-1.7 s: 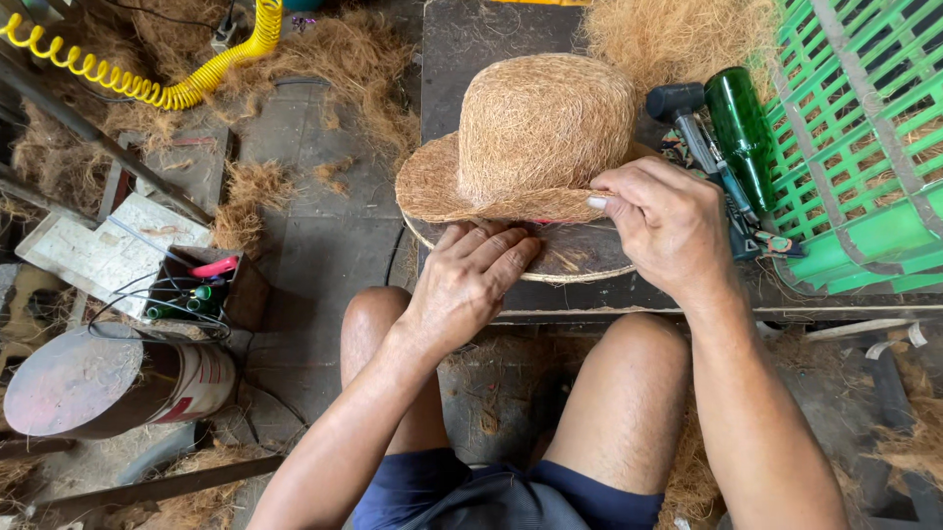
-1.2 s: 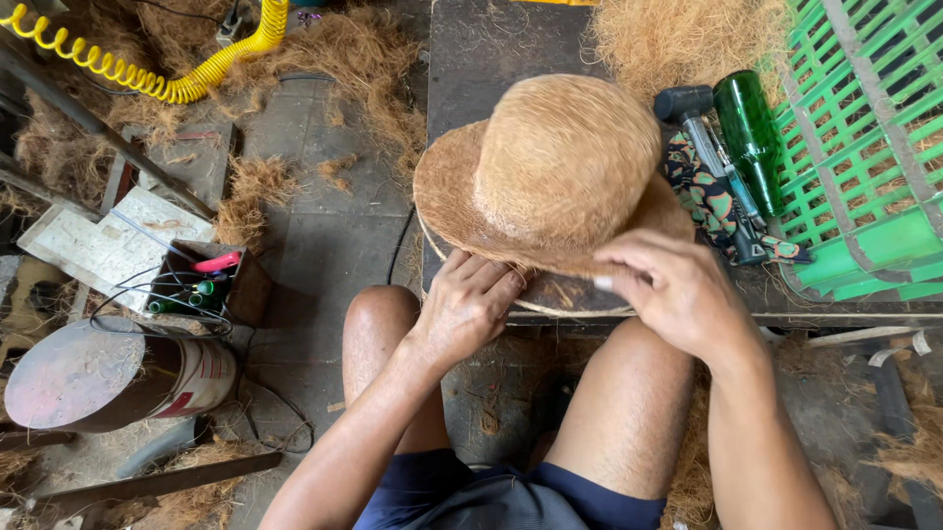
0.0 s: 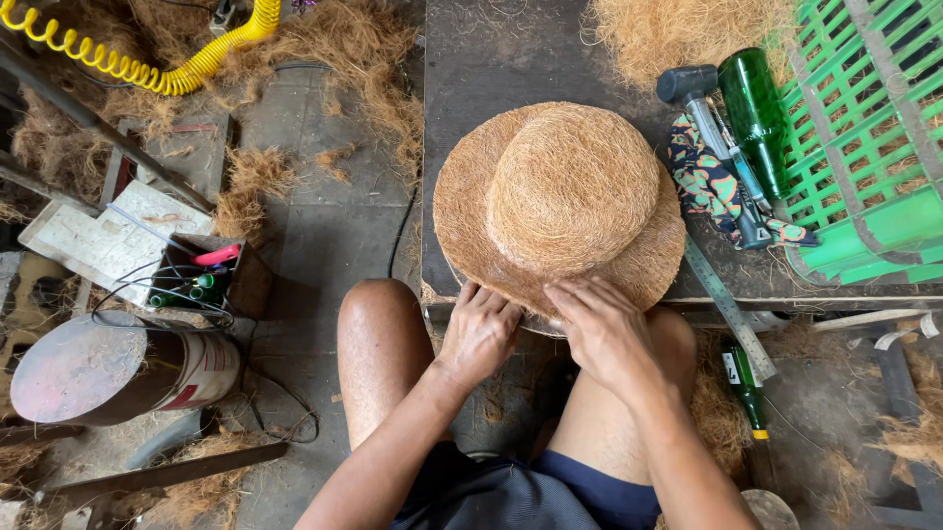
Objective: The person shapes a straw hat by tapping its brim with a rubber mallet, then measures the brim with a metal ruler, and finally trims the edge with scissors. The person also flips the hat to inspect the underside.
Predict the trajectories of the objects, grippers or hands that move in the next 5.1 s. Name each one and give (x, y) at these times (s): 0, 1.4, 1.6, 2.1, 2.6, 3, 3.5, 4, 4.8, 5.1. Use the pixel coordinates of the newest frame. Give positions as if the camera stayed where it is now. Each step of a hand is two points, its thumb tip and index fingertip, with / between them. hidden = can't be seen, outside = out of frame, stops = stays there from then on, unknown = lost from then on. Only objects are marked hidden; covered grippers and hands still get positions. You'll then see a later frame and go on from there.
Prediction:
straw hat: (560, 209) (548, 219) (550, 217) (544, 221) (540, 219) (579, 201) (599, 208) (599, 215) (583, 235) (576, 232)
left hand: (512, 324)/(517, 310) (536, 343)/(539, 351) (542, 339)/(552, 343) (540, 349)/(553, 337) (539, 353)/(542, 339) (548, 317)/(573, 306) (578, 328)/(595, 320) (547, 321)/(552, 317) (552, 353)/(558, 353) (544, 350)/(557, 344)
right hand: (561, 318)/(546, 291) (642, 260)/(634, 253) (639, 257)/(628, 248) (626, 269)/(621, 258) (620, 275)/(616, 255) (644, 266)/(652, 249) (650, 264)/(660, 248) (651, 281)/(671, 260) (652, 297)/(641, 283) (666, 284)/(640, 287)

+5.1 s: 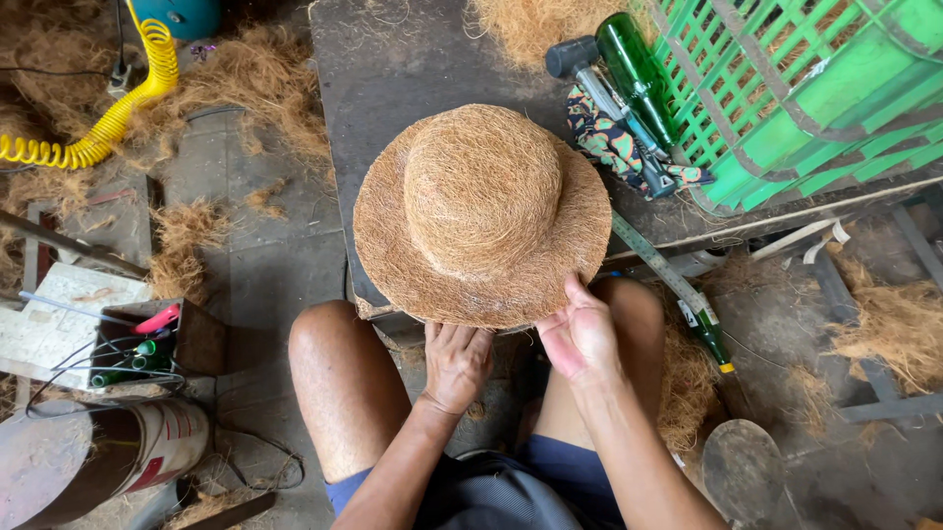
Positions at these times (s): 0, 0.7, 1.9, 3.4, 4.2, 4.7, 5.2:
straw hat: (482, 215) (478, 202) (486, 199) (456, 200) (449, 203) stops
left hand: (483, 335)/(493, 327) (484, 320)/(494, 308) (452, 329)/(459, 292) (460, 314)/(467, 295) (463, 329)/(465, 307) (463, 323)/(469, 305) (462, 318)/(468, 300)
right hand: (561, 245)/(552, 254) (540, 256)/(522, 248) (553, 261)/(543, 252) (509, 235)/(509, 227) (493, 247)/(493, 239) (492, 266)/(518, 268) (492, 259)/(497, 244)

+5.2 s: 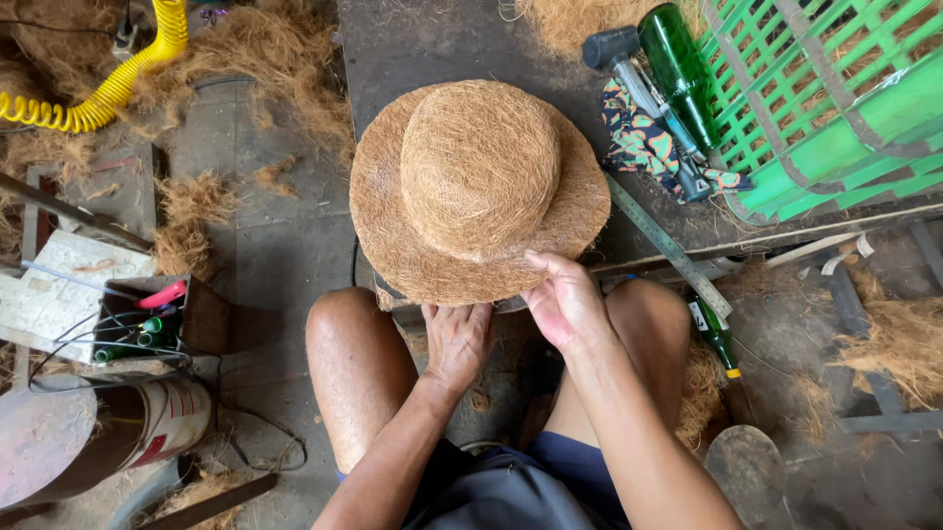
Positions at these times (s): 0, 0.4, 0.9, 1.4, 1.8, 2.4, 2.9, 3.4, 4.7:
straw hat: (479, 191) (479, 192) (481, 188) (494, 184) (499, 185) (484, 180) (484, 181) (479, 180) (479, 174)
left hand: (486, 313)/(494, 296) (486, 313)/(491, 296) (484, 308)/(491, 288) (456, 316)/(453, 269) (466, 306)/(457, 280) (519, 304)/(501, 287) (481, 304)/(478, 285) (481, 303)/(474, 286) (488, 298)/(481, 284)
right hand: (524, 255)/(527, 239) (511, 261)/(521, 237) (527, 259)/(536, 249) (544, 261)/(528, 251) (532, 264)/(519, 258) (517, 233)/(536, 225) (511, 242)/(540, 235) (525, 232)/(546, 223) (531, 230)/(537, 226)

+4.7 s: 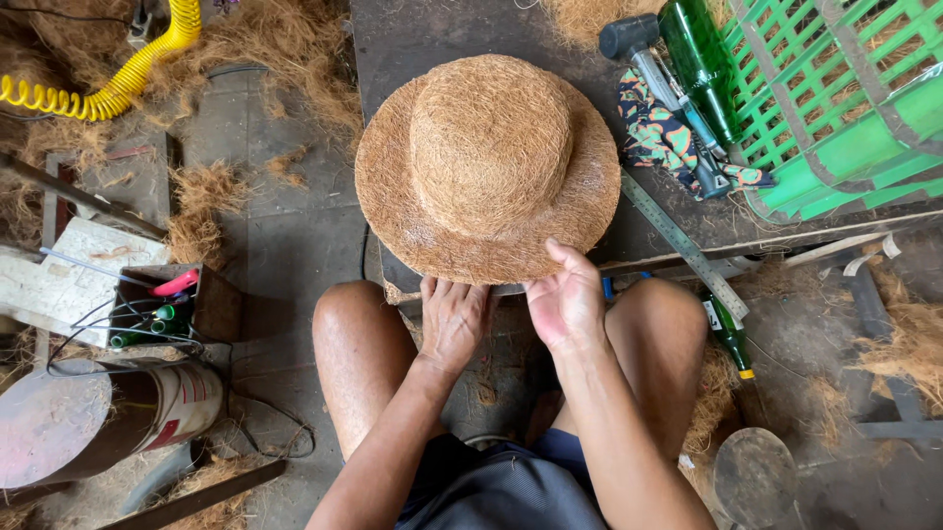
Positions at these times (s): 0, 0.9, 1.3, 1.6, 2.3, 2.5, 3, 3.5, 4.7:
straw hat: (488, 169) (491, 171) (501, 170) (502, 169) (498, 168) (496, 167) (490, 169) (461, 162) (461, 162)
teal-handled scissors: (697, 124) (697, 124) (697, 124) (697, 124) (697, 124) (697, 124) (697, 124) (697, 120) (559, 314)
left hand: (495, 296)/(488, 281) (495, 295)/(488, 280) (497, 297)/(494, 277) (500, 295)/(505, 268) (552, 283)/(547, 271) (552, 277)/(545, 261) (516, 292)/(512, 277) (463, 291)/(444, 278) (571, 353)/(565, 316)
right hand: (540, 229)/(546, 224) (585, 229)/(618, 206) (594, 221)/(619, 197) (588, 238)/(595, 225) (560, 239)/(567, 227) (562, 238)/(571, 231) (667, 207)/(671, 189) (699, 145)/(708, 131) (633, 341)/(613, 341)

